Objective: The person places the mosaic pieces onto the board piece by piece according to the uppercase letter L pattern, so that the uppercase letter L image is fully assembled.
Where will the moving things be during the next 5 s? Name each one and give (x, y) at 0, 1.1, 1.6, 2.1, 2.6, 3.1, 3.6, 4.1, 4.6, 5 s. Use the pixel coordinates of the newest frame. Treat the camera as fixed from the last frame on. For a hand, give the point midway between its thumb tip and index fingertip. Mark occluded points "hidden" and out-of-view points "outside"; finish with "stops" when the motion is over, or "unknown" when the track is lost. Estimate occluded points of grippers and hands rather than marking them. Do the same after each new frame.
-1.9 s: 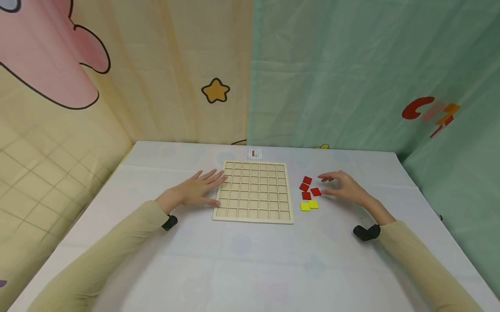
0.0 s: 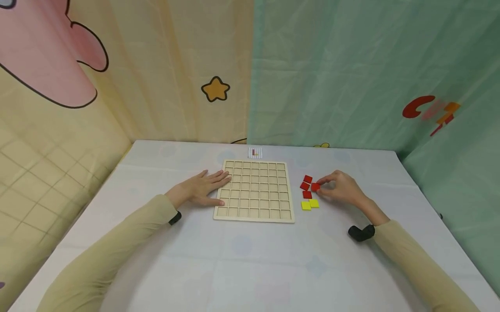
red square mosaic tile: (316, 186) (281, 171) (261, 169) (249, 168) (246, 171) stops
right hand: (318, 189) (281, 172) (261, 170) (248, 169) (245, 171) (245, 172) (248, 169) (267, 164) (289, 171) (303, 183)

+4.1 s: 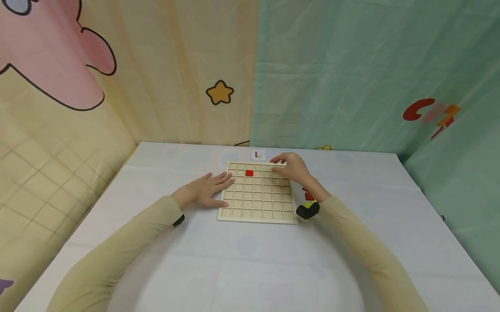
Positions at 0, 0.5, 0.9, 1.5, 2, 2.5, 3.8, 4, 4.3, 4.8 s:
red square mosaic tile: (309, 197) (309, 197) (309, 197) (309, 197) (310, 195) (310, 195) (293, 183) (286, 181) (276, 178) (262, 176)
right hand: (270, 166) (291, 172) (305, 184) (310, 197) (311, 196) (312, 197) (294, 186) (287, 183) (277, 180) (261, 178)

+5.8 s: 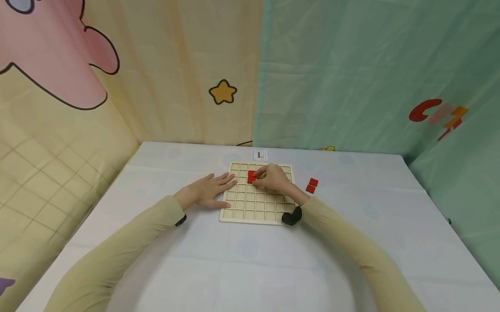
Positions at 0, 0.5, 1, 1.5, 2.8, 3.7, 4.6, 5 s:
red square mosaic tile: (313, 182) (313, 182) (313, 182) hidden (313, 181) (314, 181) (307, 170) (290, 170)
right hand: (251, 181) (251, 181) (258, 177) (286, 167) (317, 183) (316, 183) (309, 172) (292, 170)

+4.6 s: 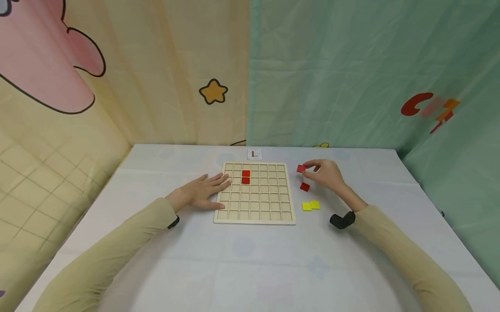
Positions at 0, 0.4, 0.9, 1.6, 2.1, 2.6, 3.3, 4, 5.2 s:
red square mosaic tile: (301, 168) (284, 168) (266, 173) (248, 182) (245, 188) stops
right hand: (303, 170) (285, 169) (267, 173) (248, 183) (245, 189) (245, 189) (253, 183) (286, 174) (307, 189)

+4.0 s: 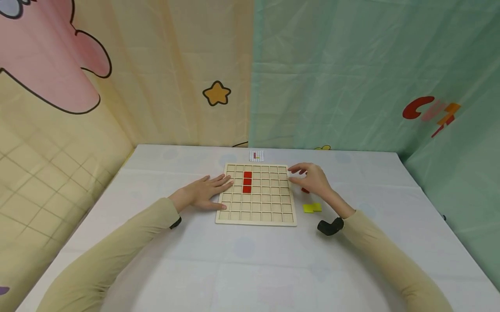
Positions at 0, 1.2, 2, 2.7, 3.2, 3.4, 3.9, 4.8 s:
red square mosaic tile: (305, 191) (305, 188) (306, 189) (300, 184) (287, 183) (280, 183) (262, 186) (247, 196)
right hand: (288, 175) (308, 190) (308, 191) (302, 187) (288, 185) (282, 186) (263, 188) (247, 197)

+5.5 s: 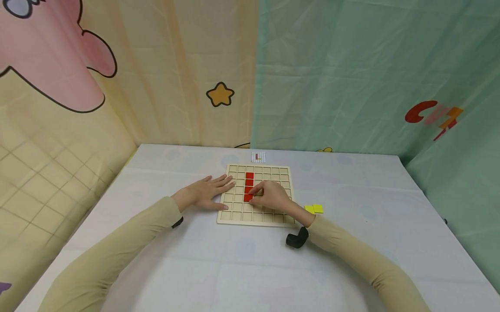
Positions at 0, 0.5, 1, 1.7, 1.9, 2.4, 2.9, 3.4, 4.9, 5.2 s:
yellow square mosaic tile: (318, 208) (318, 208) (318, 208) (318, 208) (318, 208) (318, 208) (318, 208) (318, 208) (298, 195) (289, 194)
right hand: (247, 199) (250, 196) (265, 185) (292, 186) (301, 188) (314, 200) (316, 208) (318, 211) (298, 198) (289, 196)

